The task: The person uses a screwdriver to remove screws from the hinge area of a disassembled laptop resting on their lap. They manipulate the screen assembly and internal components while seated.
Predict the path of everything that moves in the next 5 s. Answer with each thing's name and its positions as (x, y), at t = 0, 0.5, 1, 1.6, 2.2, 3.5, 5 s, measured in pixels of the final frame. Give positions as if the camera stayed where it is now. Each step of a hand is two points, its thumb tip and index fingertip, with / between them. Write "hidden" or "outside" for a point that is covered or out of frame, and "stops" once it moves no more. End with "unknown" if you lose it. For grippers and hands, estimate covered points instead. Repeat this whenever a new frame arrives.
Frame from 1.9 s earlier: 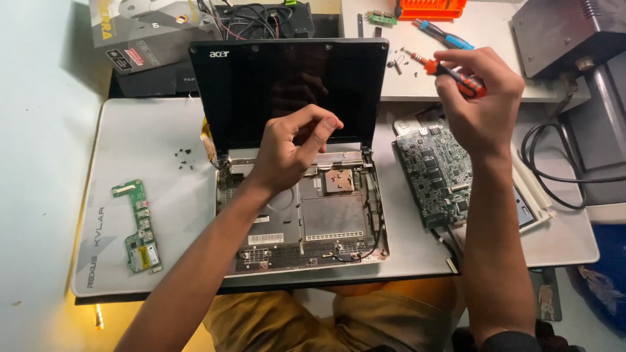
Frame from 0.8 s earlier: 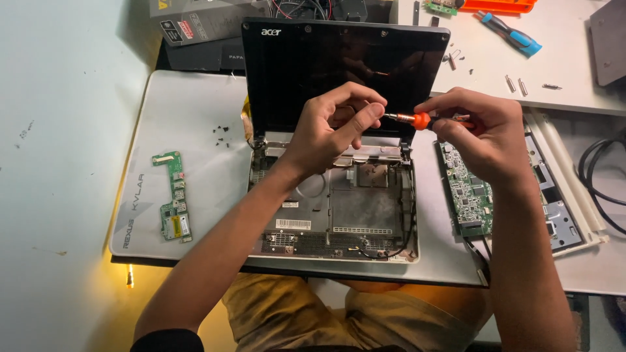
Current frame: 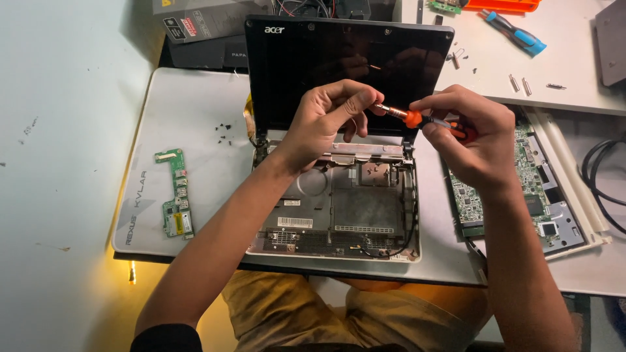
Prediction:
orange and black screwdriver: (428, 121) (423, 115) (453, 122) (444, 155) (432, 146) (409, 138) (414, 138)
left hand: (370, 96)/(381, 102) (366, 91)/(377, 90) (387, 120)/(391, 114) (403, 169)/(406, 156) (386, 167)/(392, 152) (385, 161)/(381, 157) (384, 142)/(382, 135)
right hand: (428, 124)/(414, 111) (417, 119)/(412, 99) (445, 119)/(456, 97) (435, 156)/(436, 156) (424, 149)/(427, 152) (390, 149)/(410, 133) (405, 125)/(457, 141)

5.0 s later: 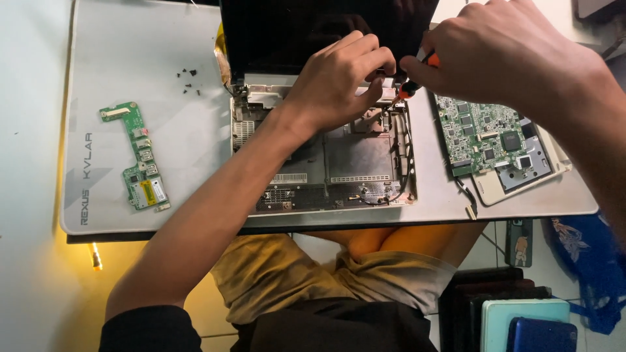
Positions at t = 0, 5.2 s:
right hand: (408, 62)/(463, 77) (392, 93)/(442, 77)

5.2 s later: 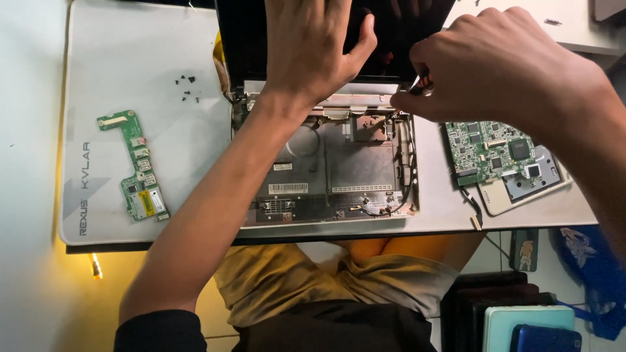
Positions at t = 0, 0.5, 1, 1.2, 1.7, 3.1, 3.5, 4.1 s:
right hand: (396, 101)/(448, 85) (418, 108)/(440, 69) (422, 99)/(439, 70) (398, 79)/(457, 80) (399, 97)/(436, 56) (407, 75)/(462, 83) (404, 82)/(452, 88) (416, 95)/(436, 72)

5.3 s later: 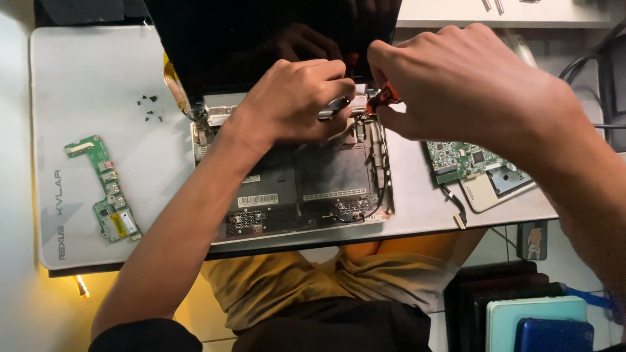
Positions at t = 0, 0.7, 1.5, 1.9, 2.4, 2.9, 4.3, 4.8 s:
orange and black screwdriver: (383, 97) (359, 98) (366, 91) (369, 88) (361, 88) (376, 80) (372, 79) (383, 86)
left hand: (348, 107)/(339, 94) (341, 118)/(329, 94) (363, 117)/(350, 94) (368, 114)/(356, 105) (370, 126)/(352, 102) (371, 121)/(349, 103) (364, 115)/(353, 104) (356, 113)/(363, 100)
right hand: (376, 110)/(401, 81) (379, 90)/(365, 94) (344, 84)/(377, 87) (358, 100)/(393, 79) (336, 71)/(398, 83) (341, 94)/(402, 72) (348, 79)/(402, 72) (348, 86)/(416, 85)

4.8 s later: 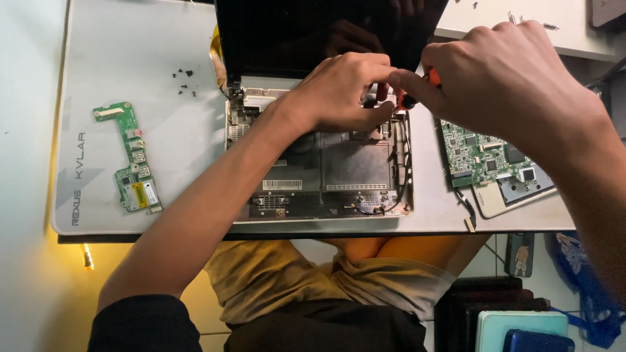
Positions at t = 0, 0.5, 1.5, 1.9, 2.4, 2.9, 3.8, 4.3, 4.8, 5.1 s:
orange and black screwdriver: (423, 84) (433, 74) (493, 84) (470, 73) (492, 79) (475, 97) (431, 90) (436, 87) (487, 35) (519, 2)
left hand: (393, 107)/(399, 96) (390, 106)/(399, 91) (406, 90)/(396, 85) (401, 84)/(399, 73) (397, 95)/(385, 87) (417, 75)/(397, 85) (401, 61)/(391, 82) (401, 63)/(392, 80) (406, 69)/(402, 99) (413, 67)/(396, 102)
right hand: (391, 80)/(452, 87) (413, 85)/(431, 58) (508, 80)/(503, 65) (465, 62)/(472, 57) (492, 65)/(492, 82) (451, 100)/(445, 88) (399, 74)/(403, 69) (407, 65)/(414, 70) unknown

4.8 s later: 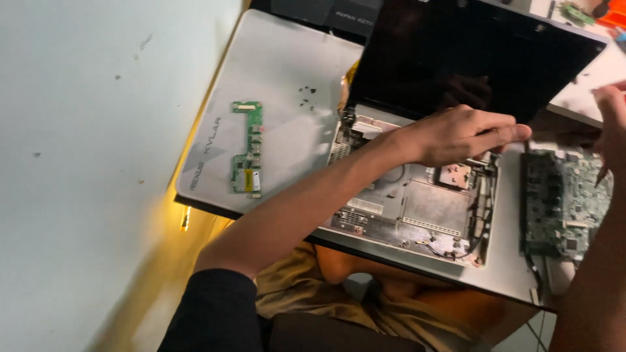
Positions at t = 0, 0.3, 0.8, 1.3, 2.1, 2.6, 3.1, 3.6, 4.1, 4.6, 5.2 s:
orange and black screwdriver: (590, 118) outside (625, 122) (397, 114) (448, 91) (608, 77) (615, 91) (582, 100) (487, 122) (484, 124) (504, 125)
tiny black screw: hidden hidden hidden hidden (365, 111) (508, 75) (526, 88) (504, 96) (428, 131) (424, 135) (440, 128)
left hand: (520, 134)/(498, 156) (523, 133)/(491, 158) (515, 104)/(472, 120) (471, 90)/(488, 57) (489, 133)/(481, 131) (513, 117)/(501, 115) (522, 102)/(520, 100) (499, 57)/(491, 68) (395, 28)/(379, 48) (353, 74)/(351, 84) (478, 83)/(497, 94)

